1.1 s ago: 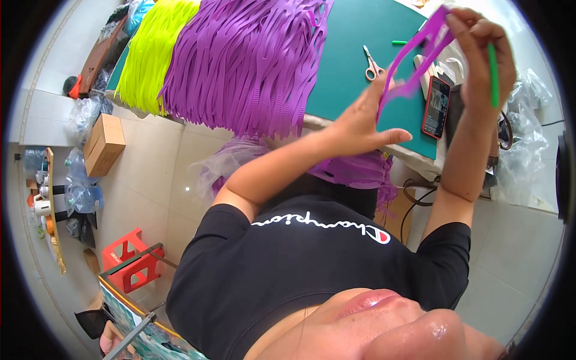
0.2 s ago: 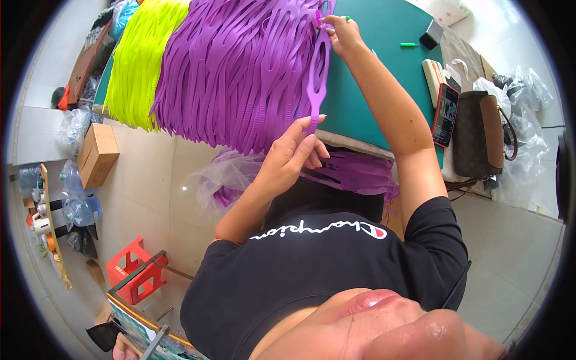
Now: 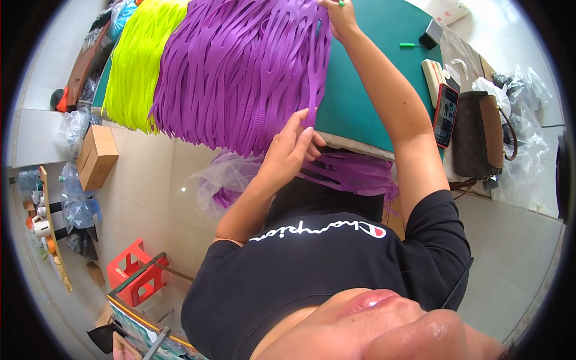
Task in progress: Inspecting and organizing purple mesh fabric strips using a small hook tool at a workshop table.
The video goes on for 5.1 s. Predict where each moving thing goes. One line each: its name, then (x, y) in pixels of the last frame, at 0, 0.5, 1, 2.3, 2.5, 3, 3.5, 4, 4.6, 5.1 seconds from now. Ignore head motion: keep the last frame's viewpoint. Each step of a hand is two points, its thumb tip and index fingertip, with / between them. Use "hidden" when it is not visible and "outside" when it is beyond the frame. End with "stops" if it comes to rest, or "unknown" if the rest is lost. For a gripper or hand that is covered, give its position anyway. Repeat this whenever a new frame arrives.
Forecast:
single purple rubber strap: (318, 58) (317, 78) (308, 92) hidden hidden hidden hidden hidden hidden hidden
green-handled hook tool: (341, 4) hidden hidden (370, 200) (357, 187) (352, 187) (358, 178) (373, 178) (396, 195) (385, 169)
sheet of joined purple straps: (351, 174) (351, 174) (351, 174) (324, 188) (315, 180) (342, 178) (354, 182) (374, 180) (359, 179) (346, 167)
left hand: (313, 130)/(316, 112) (302, 141)/(301, 117) (300, 179)/(286, 182) (273, 163)/(282, 157) (299, 171)/(294, 153) (310, 169)/(311, 169) (320, 190)/(319, 174) (308, 200)/(333, 168) (336, 170)/(350, 163) (343, 164)/(344, 152)
right hand: outside outside (359, 0)/(362, 5) (352, 193)/(367, 194) (334, 181)/(345, 178) (330, 176)/(346, 179) (337, 173)/(349, 171) (352, 174)/(362, 169) (394, 171)/(383, 162) (359, 167)/(358, 163)

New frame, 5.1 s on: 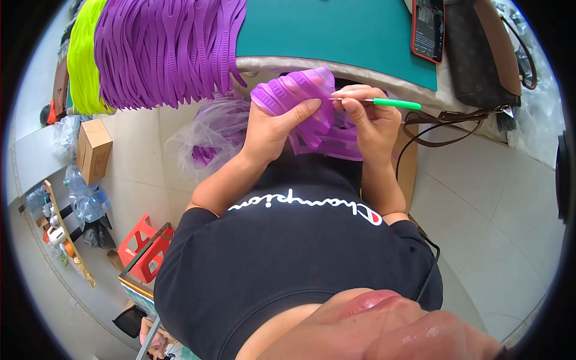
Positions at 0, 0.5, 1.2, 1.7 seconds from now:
green-handled hook tool: (387, 103) (382, 104) (530, 165) (420, 126)
sheet of joined purple straps: (299, 101) (297, 102) (299, 154) (314, 119)
left hand: (317, 99)/(317, 81) (316, 104)/(316, 86) (223, 202)/(267, 187) (319, 111)/(323, 100)
right hand: (345, 102)/(343, 95) (339, 98)/(339, 91) (529, 123)/(524, 120) (383, 109)/(383, 103)

